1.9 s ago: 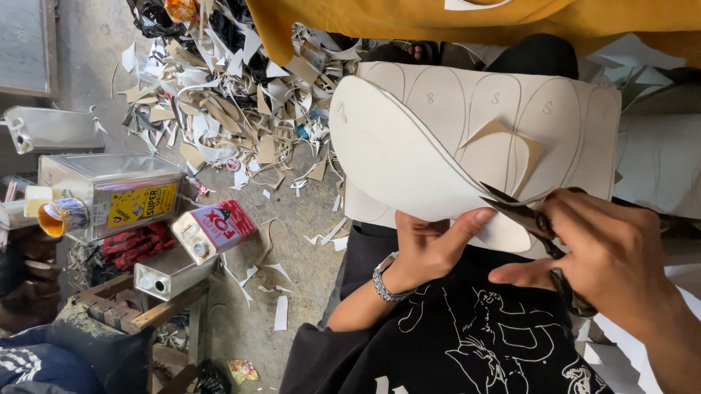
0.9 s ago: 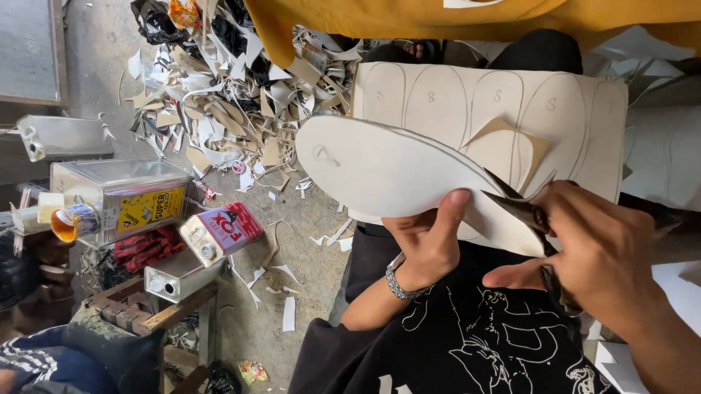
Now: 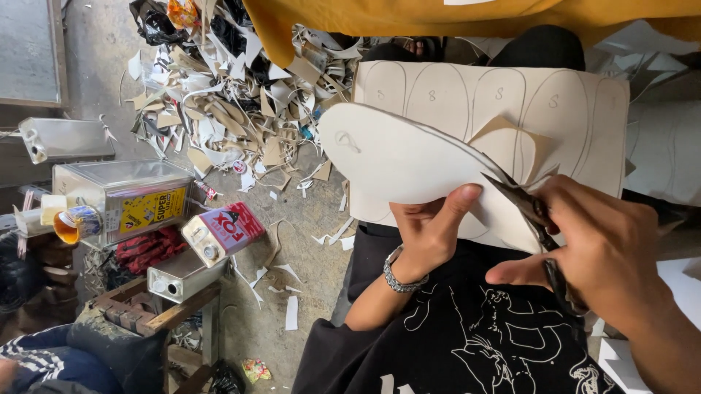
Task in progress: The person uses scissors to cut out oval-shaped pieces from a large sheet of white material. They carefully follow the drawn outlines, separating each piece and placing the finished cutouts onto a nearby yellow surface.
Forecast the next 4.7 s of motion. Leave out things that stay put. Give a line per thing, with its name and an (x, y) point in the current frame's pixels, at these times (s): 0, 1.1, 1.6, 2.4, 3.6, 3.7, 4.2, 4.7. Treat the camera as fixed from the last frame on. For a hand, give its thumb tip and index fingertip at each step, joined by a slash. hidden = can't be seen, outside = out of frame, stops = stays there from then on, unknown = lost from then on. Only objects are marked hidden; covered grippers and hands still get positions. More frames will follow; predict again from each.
white insole cutout: (436, 170) (434, 155) (444, 153) (452, 166) (464, 171) (452, 158) (439, 169) (445, 173)
black-handled scissors: (536, 214) (537, 214) (539, 213) (538, 213) (543, 215) (543, 220) (519, 224) (523, 220)
left hand: (475, 186)/(471, 200) (465, 180)/(472, 188) (475, 185)/(474, 200) (488, 197)/(487, 197) (485, 201)/(482, 186) (469, 181)/(462, 195) (459, 180)/(450, 185) (467, 177)/(452, 204)
right hand: (480, 276)/(554, 222) (483, 275)/(536, 199) (485, 263)/(550, 206) (482, 271)/(546, 206) (493, 279)/(549, 214) (500, 288)/(537, 212) (488, 275)/(512, 219) (485, 268)/(513, 219)

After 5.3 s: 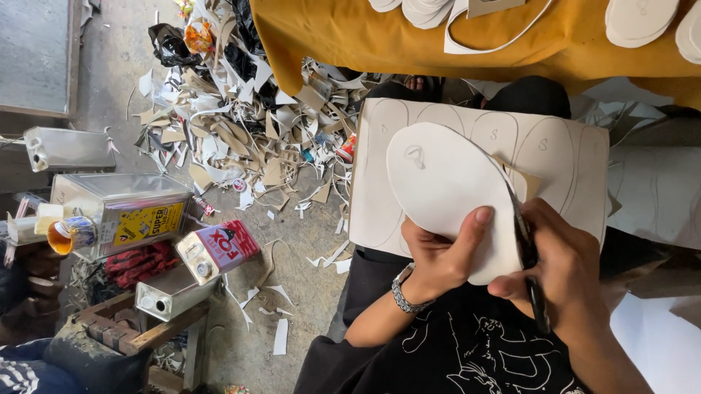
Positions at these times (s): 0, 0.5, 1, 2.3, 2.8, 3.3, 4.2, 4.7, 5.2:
white insole cutout: (466, 199) (472, 207) (472, 201) (431, 211) (452, 218) (456, 223) (465, 229) (457, 215) (623, 111)
black-handled scissors: (526, 246) (533, 244) (530, 247) (494, 276) (507, 263) (514, 262) (517, 255) (548, 240) (616, 254)
left hand: (482, 212)/(471, 229) (492, 220)/(481, 228) (486, 213)/(471, 229) (441, 213)/(434, 210) (465, 225)/(458, 236) (473, 231)/(464, 232) (482, 237)/(471, 231) (470, 225)/(459, 226) (646, 84)/(617, 55)
right hand: (493, 295)/(511, 229) (505, 297)/(518, 236) (505, 290)/(516, 252) (489, 311)/(496, 307) (480, 292)/(499, 273) (479, 288)/(511, 275) (481, 292)/(517, 269) (518, 263)/(520, 252) (613, 254)/(569, 254)

